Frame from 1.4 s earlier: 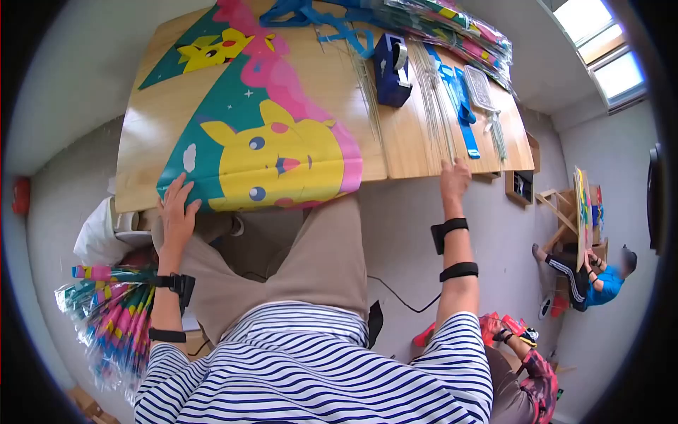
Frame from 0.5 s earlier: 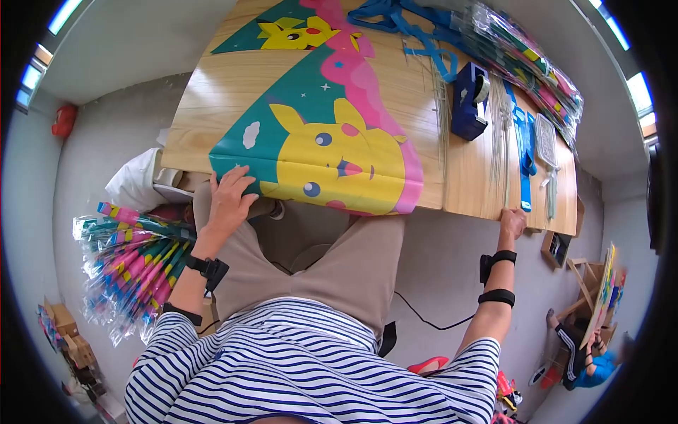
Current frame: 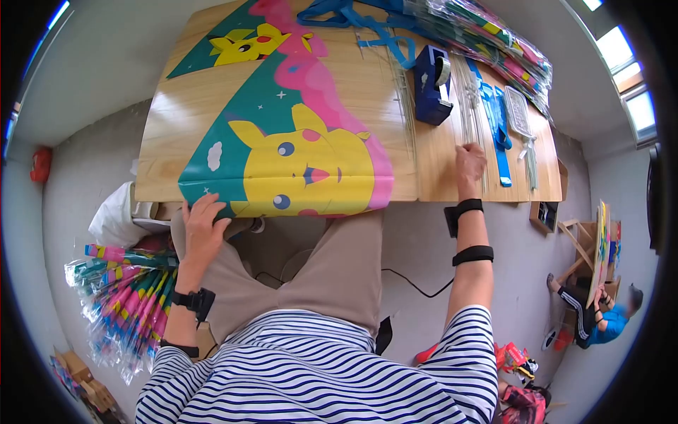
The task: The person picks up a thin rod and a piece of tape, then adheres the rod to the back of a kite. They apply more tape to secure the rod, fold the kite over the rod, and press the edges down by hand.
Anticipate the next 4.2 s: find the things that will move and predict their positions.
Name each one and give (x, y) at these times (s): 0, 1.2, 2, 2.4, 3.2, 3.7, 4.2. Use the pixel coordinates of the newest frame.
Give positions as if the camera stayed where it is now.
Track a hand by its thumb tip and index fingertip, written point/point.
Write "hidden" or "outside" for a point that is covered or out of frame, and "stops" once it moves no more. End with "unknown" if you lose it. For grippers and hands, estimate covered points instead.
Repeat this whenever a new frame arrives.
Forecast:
thin white rod: hidden (474, 124) (480, 136) (413, 186) (312, 191) (305, 189) (297, 185)
left hand: (224, 221)/(222, 207) (248, 216)/(247, 204) (297, 195)/(302, 180) (367, 193)/(376, 188) (299, 175)/(306, 174) (293, 174)/(298, 171) (290, 173)/(293, 174)
right hand: (459, 148)/(462, 149) (480, 137)/(481, 137) (481, 146)/(479, 148) (421, 231)/(418, 225) (368, 269)/(366, 264) (359, 264)/(356, 261) (354, 261)/(351, 262)

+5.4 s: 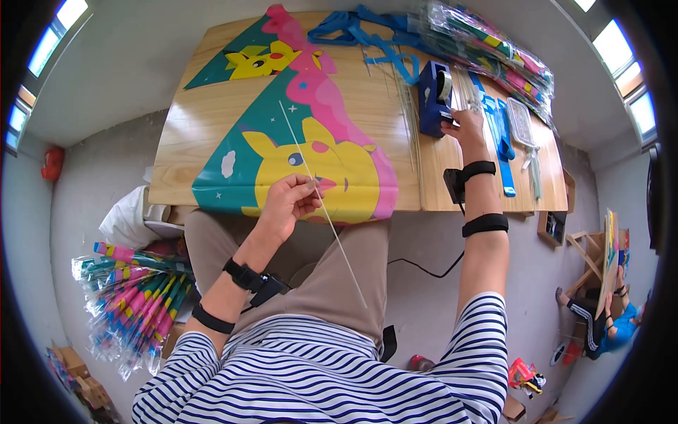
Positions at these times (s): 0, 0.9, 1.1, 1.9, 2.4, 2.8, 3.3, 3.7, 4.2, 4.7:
thin white rod: (320, 197) (446, 224) (446, 222) (408, 159) (413, 130) hidden hidden hidden hidden hidden
strip of clear tape: (447, 110) (456, 257) (454, 254) (436, 224) (439, 215) (439, 218) (439, 222) (434, 232) (405, 199) (238, 198)
left hand: (311, 182)/(313, 185) (445, 202)/(446, 202) (444, 202)/(445, 203) (402, 139)/(403, 143) (446, 123)/(443, 129) (447, 122)/(444, 124) (445, 123)/(443, 127) (434, 140)/(435, 141) (375, 95)/(377, 88) (131, 170)/(133, 165)
right hand: (451, 109)/(451, 110) (449, 327)/(447, 328) (445, 326)/(444, 327) (439, 322)/(439, 324) (435, 315)/(435, 315) (433, 312)/(433, 313) (427, 307)/(427, 308) (424, 315)/(424, 315) (424, 293)/(426, 291) (379, 227)/(380, 223)

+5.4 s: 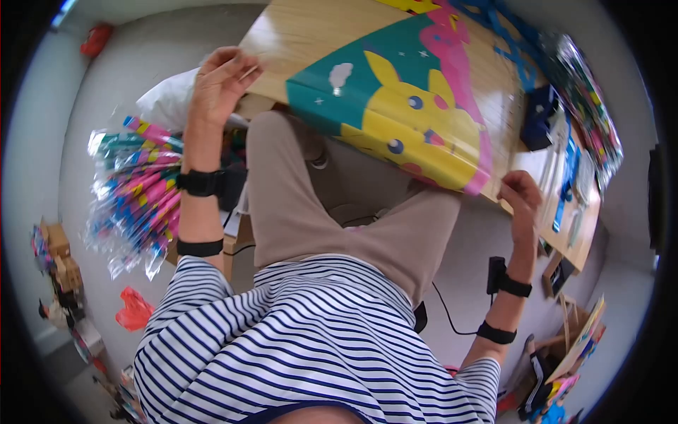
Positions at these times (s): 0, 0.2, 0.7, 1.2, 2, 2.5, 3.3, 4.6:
strip of clear tape: (381, 127) (400, 131) (459, 170) (482, 265) (472, 205) (352, 168) (324, 157) (359, 188)
left hand: (235, 62)/(236, 50) (257, 54)/(257, 49) (376, 58)/(374, 53) (516, 190)/(518, 187) (479, 111)/(483, 108) (274, 79)/(271, 74) (266, 86)/(258, 80) (431, 170)/(436, 165)
right hand: (503, 188)/(504, 180) (497, 200)/(498, 195) (501, 249)/(501, 249) (444, 335)/(445, 335) (459, 290)/(459, 290) (429, 264)/(429, 261) (401, 249)/(401, 245) (405, 242)/(404, 241)

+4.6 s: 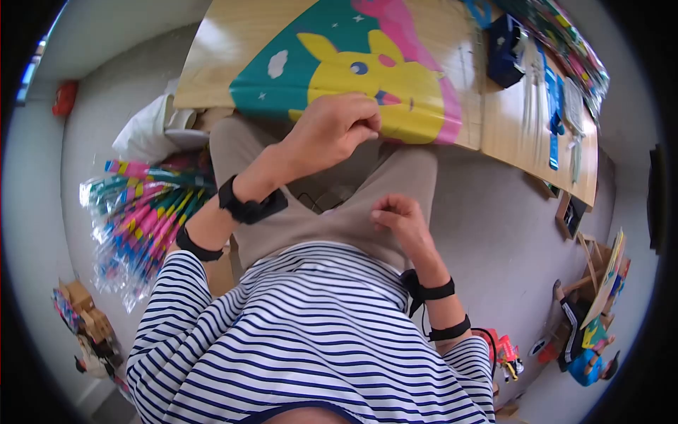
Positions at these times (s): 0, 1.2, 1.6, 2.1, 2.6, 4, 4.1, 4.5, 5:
thin white rod: hidden (470, 75) (479, 64) (356, 61) (345, 88) stops
strip of clear tape: (312, 170) (345, 178) (328, 169) (324, 164) (321, 161) (315, 159) stops
left hand: (369, 131)/(372, 124) (462, 42)/(467, 45) (463, 30)/(469, 34) (319, 50)/(323, 50) (309, 78)/(310, 78) (305, 83)/(308, 82) stops
right hand: (375, 214)/(374, 212) (382, 202)/(380, 200) (382, 201)/(380, 199) (382, 196)/(379, 195) (379, 196)/(377, 196) (377, 195)/(374, 193) unknown

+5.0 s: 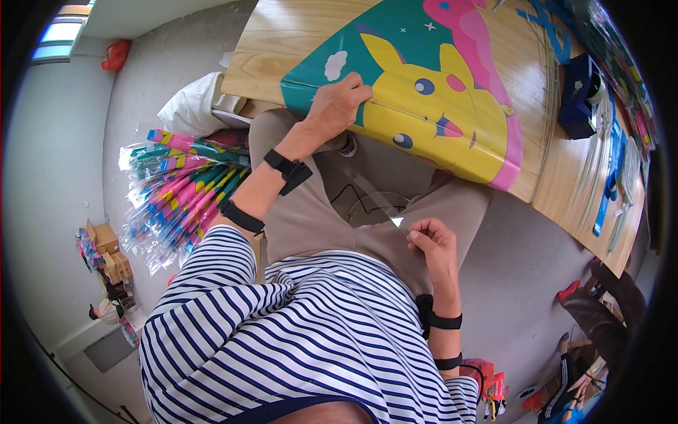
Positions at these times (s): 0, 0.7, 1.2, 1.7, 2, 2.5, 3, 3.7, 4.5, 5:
thin white rod: (400, 111) (403, 112) (393, 109) (392, 109) (394, 109) (399, 111) (397, 110) (385, 109) (385, 109) (405, 111)
strip of clear tape: (361, 181) (361, 181) (356, 179) (355, 180) (357, 180) (360, 182) (359, 180) (341, 172) (351, 180) (359, 198)
left hand: (358, 97)/(367, 97) (370, 100)/(372, 98) (357, 96)/(360, 97) (347, 97)/(357, 95) (351, 95)/(356, 95) (354, 93)/(356, 95) (350, 95)/(353, 92) (259, 110)/(260, 107) (287, 84)/(285, 80) (477, 134)/(482, 139)

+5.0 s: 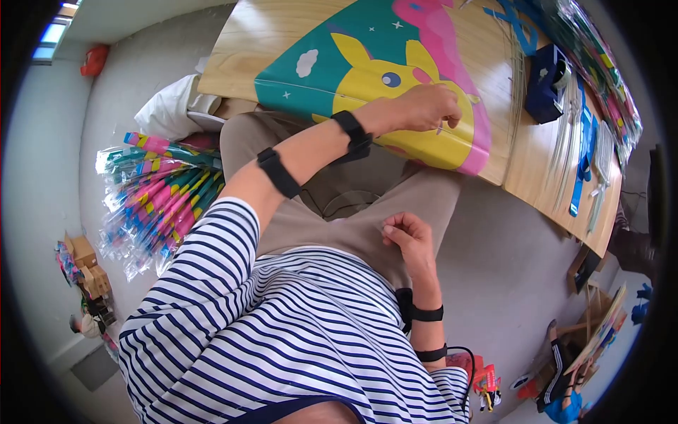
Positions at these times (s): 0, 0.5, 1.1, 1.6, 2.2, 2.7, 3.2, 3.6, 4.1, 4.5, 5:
strip of clear tape: (331, 185) (338, 184) (339, 183) (338, 184) (336, 185) (316, 168) (293, 159) (281, 153) (281, 149) (283, 151) (286, 153)
left hand: (443, 119)/(448, 123) (445, 125)/(454, 131) (447, 126)/(452, 132) (447, 127)/(450, 132) (449, 112)/(455, 117) (229, 84)/(227, 80) (218, 101)/(217, 99) (230, 98)/(231, 98) (235, 95)/(241, 97) (238, 94)/(243, 94) (230, 90)/(236, 90)

